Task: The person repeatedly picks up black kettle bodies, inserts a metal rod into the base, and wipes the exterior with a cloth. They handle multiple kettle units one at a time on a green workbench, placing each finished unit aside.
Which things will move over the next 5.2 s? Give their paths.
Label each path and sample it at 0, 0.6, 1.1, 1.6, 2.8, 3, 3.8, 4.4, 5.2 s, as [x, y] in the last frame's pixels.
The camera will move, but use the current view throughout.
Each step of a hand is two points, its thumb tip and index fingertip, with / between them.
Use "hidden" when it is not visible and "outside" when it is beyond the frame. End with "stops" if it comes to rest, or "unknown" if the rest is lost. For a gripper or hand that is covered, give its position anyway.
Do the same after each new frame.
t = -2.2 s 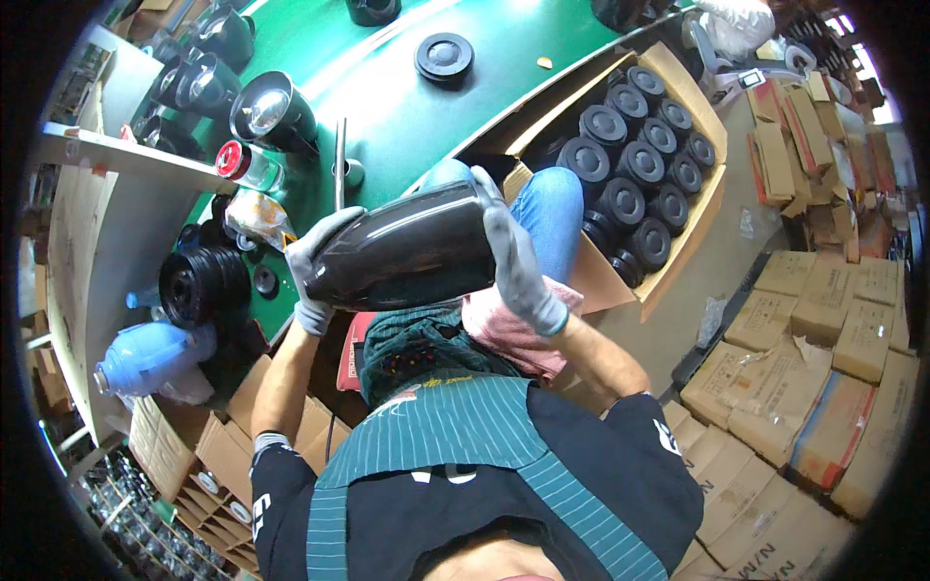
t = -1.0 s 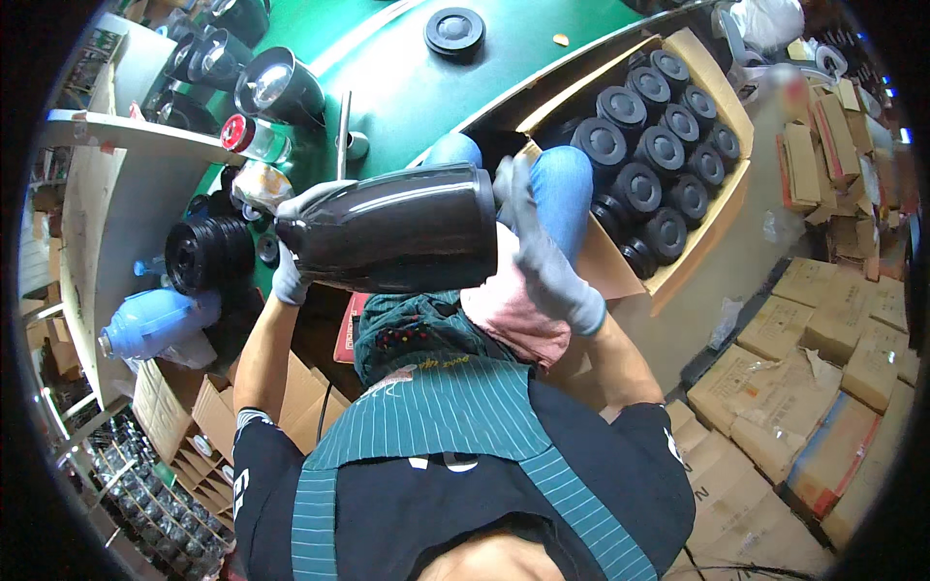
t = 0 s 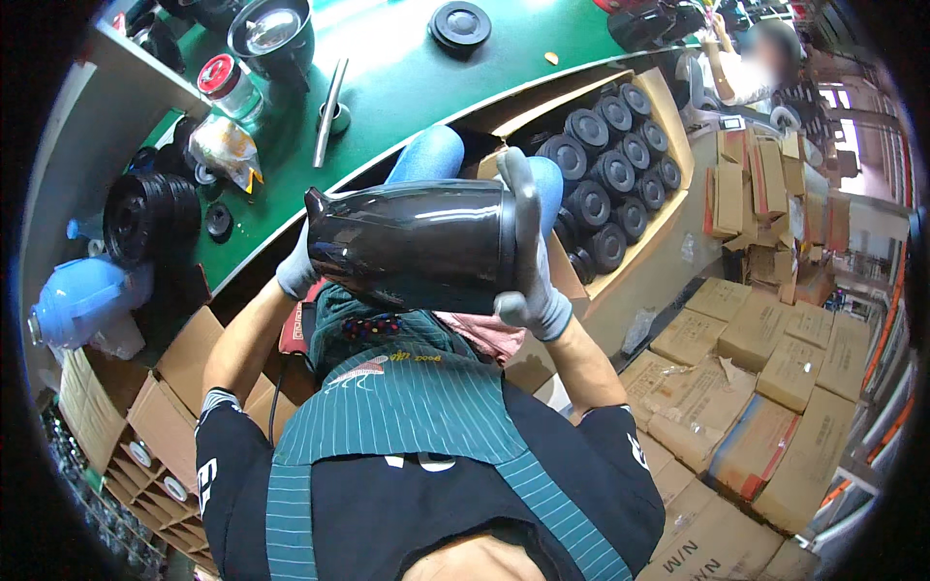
black kettle body: [414, 244] [464, 266] [451, 269] [451, 269] [434, 282] [458, 262] [458, 107] outside outside
metal T-handle wrench: [333, 113] [333, 113] [474, 184] [475, 213] [387, 127] [352, 113] stops
left hand: [310, 188]/[370, 195] [361, 215]/[375, 188] [430, 185]/[452, 158] [488, 248]/[488, 190] [362, 129]/[357, 107] [352, 134]/[329, 112] [418, 148]/[416, 96] outside unknown
right hand: [498, 280]/[521, 166] [465, 256]/[459, 204] [564, 180]/[518, 151] [488, 169]/[456, 157] [440, 299]/[468, 221] [467, 288]/[499, 216] [513, 148]/[465, 123] [505, 160]/[455, 162] [465, 96]/[447, 65]

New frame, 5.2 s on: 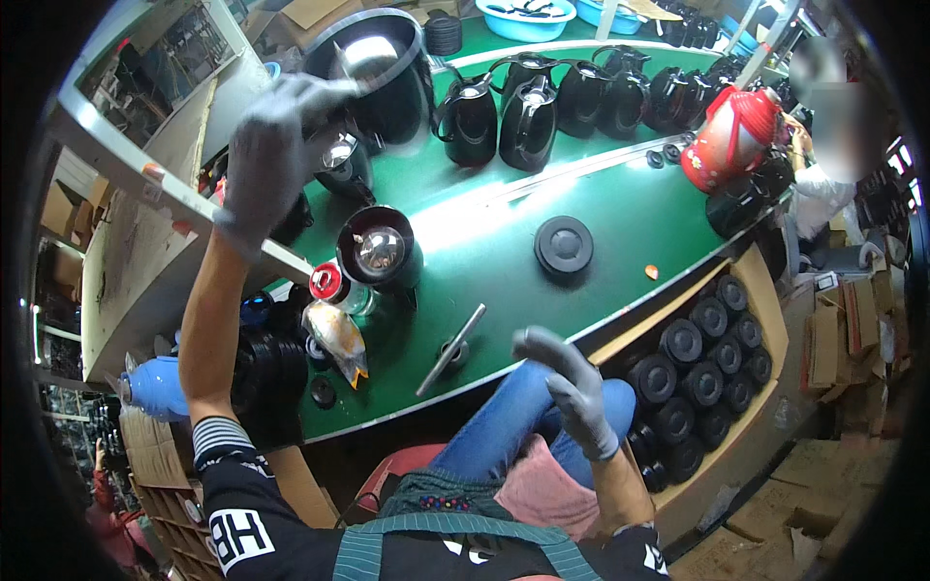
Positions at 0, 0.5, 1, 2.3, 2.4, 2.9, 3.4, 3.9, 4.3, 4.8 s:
black kettle body: [372, 80] [493, 403] [422, 404] [455, 448] [456, 446] [488, 435] [469, 450] [476, 443] [496, 450] [490, 431]
round black base cap: [564, 244] [564, 244] [564, 244] [525, 478] [526, 478] [565, 442] [523, 471] [563, 456] [586, 463] [573, 438]
left hand: [339, 125]/[358, 91] [389, 412]/[401, 393] [418, 417]/[427, 388] [428, 439]/[452, 420] [433, 443]/[458, 425] [444, 428]/[446, 402] [444, 447]/[481, 427] [440, 422]/[440, 393] [460, 431]/[463, 399] [451, 416]/[455, 382]
right hand: [541, 383]/[532, 333] [500, 469]/[515, 456] [499, 439]/[491, 419] [497, 525]/[531, 460] [499, 527]/[534, 464] [576, 448]/[569, 404] [497, 531]/[508, 466] [565, 517]/[577, 410] [590, 488]/[588, 416] [566, 454]/[573, 394]

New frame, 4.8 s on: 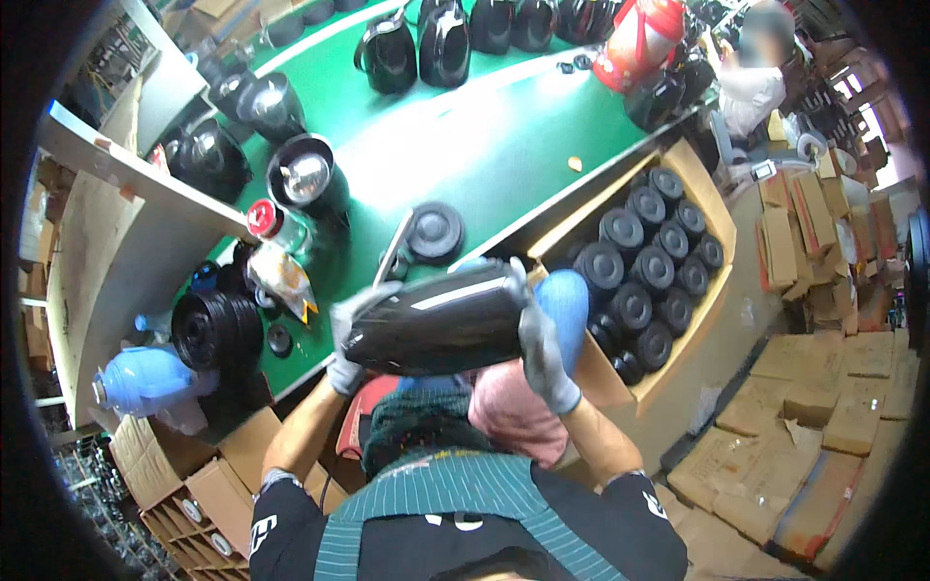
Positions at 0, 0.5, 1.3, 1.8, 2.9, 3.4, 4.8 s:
metal T-handle wrench: [392, 251] [392, 251] [392, 251] [392, 251] [376, 248] [486, 363] [499, 389]
black kettle body: [436, 322] [438, 340] [433, 357] [496, 358] [464, 399] [464, 415] [464, 415]
round black base cap: [517, 308] [522, 342] [513, 384] [578, 352] [470, 374] [471, 394] [471, 394]
left hand: [397, 320]/[394, 286] [391, 333]/[396, 306] [387, 343]/[395, 320] [456, 372]/[463, 326] [372, 277]/[353, 253] [468, 373]/[465, 354] [586, 353]/[578, 374]
right hand: [512, 322]/[508, 267] [523, 387]/[521, 286] [506, 452]/[523, 321] [586, 337]/[547, 326] [466, 398]/[449, 341] [560, 311]/[516, 293] [423, 467]/[439, 453]

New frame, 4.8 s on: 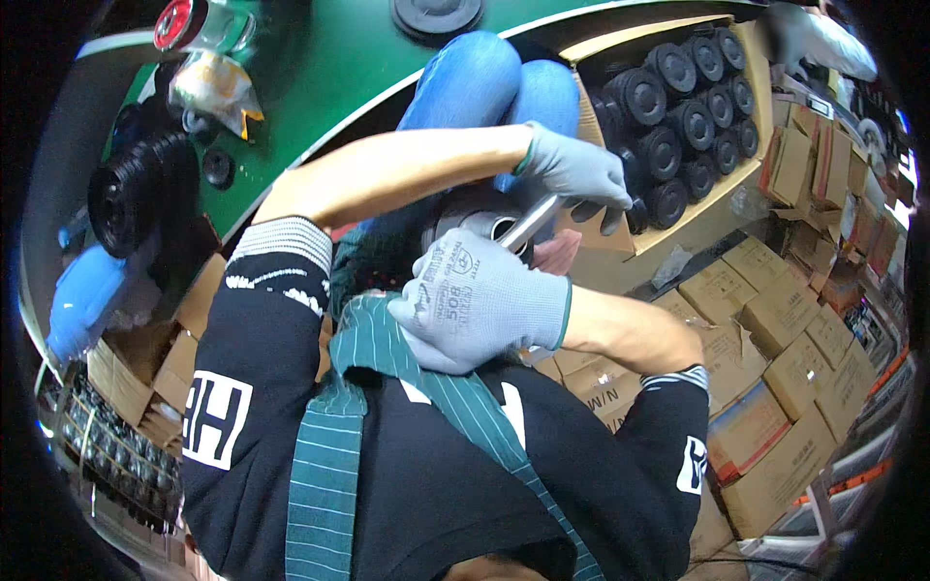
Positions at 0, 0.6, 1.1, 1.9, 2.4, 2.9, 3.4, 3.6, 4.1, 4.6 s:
metal T-handle wrench: [520, 232] [496, 197] [477, 170] [488, 213] [501, 223] [333, 42] [328, 54] stops
black kettle body: [458, 221] [458, 221] [458, 221] [458, 221] [458, 221] [496, 216] outside outside hidden hidden
round black base cap: [477, 222] [477, 222] [477, 222] [477, 222] [477, 222] [518, 204] [582, 11] hidden hidden hidden
left hand: [628, 207]/[607, 224] [495, 237]/[470, 215] [488, 232]/[433, 234] [480, 187]/[444, 185] [485, 181]/[451, 169] [326, 77]/[309, 92] [441, 16]/outside unknown
right hand: [415, 341]/[435, 318] [622, 104]/[507, 48] [590, 110]/[540, 74] [536, 238]/[538, 240] [619, 289]/[590, 274] [494, 274]/[537, 202] [621, 13]/outside [669, 84]/[631, 44] [669, 181]/[650, 147] [650, 135]/[622, 90]

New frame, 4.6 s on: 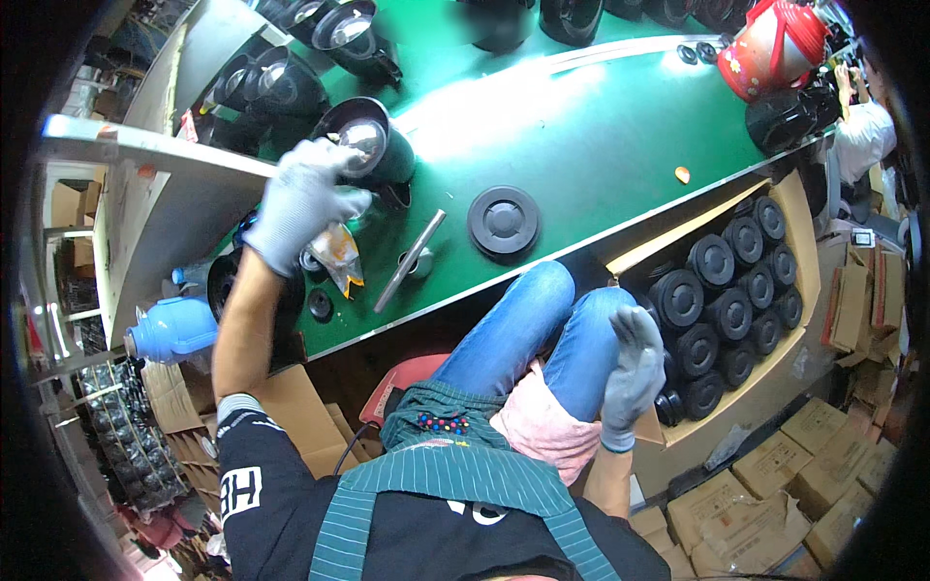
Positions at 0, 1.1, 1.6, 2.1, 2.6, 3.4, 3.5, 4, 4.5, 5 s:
black kettle body: [366, 145] [493, 365] [476, 309] [481, 356] [484, 382] [476, 407] [468, 403] [463, 412] [503, 422] [513, 411]
round black base cap: [679, 298] [679, 298] [680, 289] [555, 400] [572, 390] [575, 417] [575, 413] [560, 433] [590, 429] [606, 416]
left hand: [350, 183]/[351, 152] [461, 369]/[478, 334] [452, 334]/[463, 304] [435, 328]/[464, 318] [417, 348]/[426, 328] [424, 379]/[427, 348] [418, 375]/[426, 354] [415, 375]/[427, 355] [449, 391]/[471, 379] [462, 374]/[468, 350]
right hand: [651, 351]/[635, 310] [524, 475]/[545, 468] [649, 289]/[698, 272] [505, 453]/[559, 376] [580, 400]/[576, 344] [569, 395]/[570, 349] [574, 389]/[570, 347] [559, 413]/[553, 361] [599, 396]/[570, 370] [621, 414]/[609, 356]

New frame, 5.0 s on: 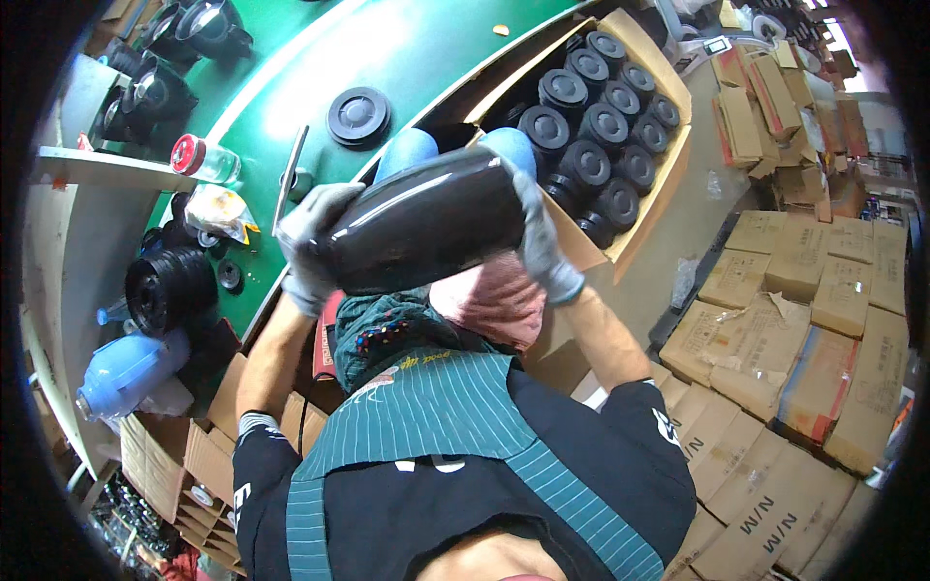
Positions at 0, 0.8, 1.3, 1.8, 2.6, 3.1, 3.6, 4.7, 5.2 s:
metal T-handle wrench: [292, 180] [436, 187] [450, 195] [428, 234] [322, 142] [263, 155] [263, 193] [263, 193] hidden
black kettle body: [421, 221] [436, 271] [436, 271] [436, 271] [432, 287] [452, 174] [334, 25] outside outside
black kettle body: [215, 29] [215, 29] [215, 29] [215, 29] [215, 29] [215, 29] [215, 29] [214, 22] [291, 56]
round black base cap: [513, 192] [439, 239] [439, 239] [439, 239] [441, 259] [533, 139] hidden hidden hidden
left hand: [363, 217]/[358, 192] [402, 212]/[409, 169] [501, 287]/[473, 198] [432, 141]/[465, 183] [300, 160]/[313, 163] [310, 203]/[269, 174] [326, 77]/[308, 51] [213, 43]/[215, 28] [291, 133]/[300, 98]
right hand: [525, 182]/[490, 155] [546, 173]/[479, 149] [436, 155]/[400, 157] [484, 330]/[463, 325] [443, 309]/[458, 227] [540, 170]/[522, 142] [476, 98]/[426, 111] [437, 120]/[404, 124] [338, 129]/[316, 84]

